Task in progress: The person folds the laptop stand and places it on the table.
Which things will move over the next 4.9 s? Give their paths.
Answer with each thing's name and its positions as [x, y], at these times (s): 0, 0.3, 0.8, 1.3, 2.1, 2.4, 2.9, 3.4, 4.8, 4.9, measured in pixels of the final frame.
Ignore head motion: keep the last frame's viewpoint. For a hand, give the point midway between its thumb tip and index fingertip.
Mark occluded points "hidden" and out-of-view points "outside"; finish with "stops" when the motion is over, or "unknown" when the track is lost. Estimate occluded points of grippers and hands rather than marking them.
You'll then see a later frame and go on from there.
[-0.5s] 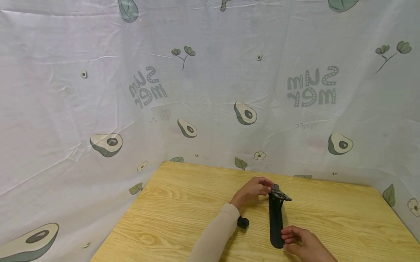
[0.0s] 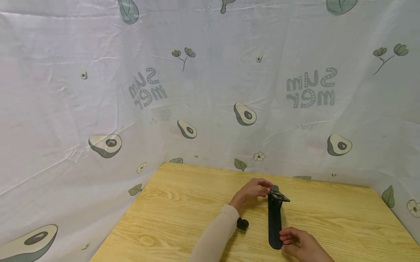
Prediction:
right hand: [275, 238] [275, 238] [277, 235] [283, 217] [283, 200] [279, 198] [274, 196] stops

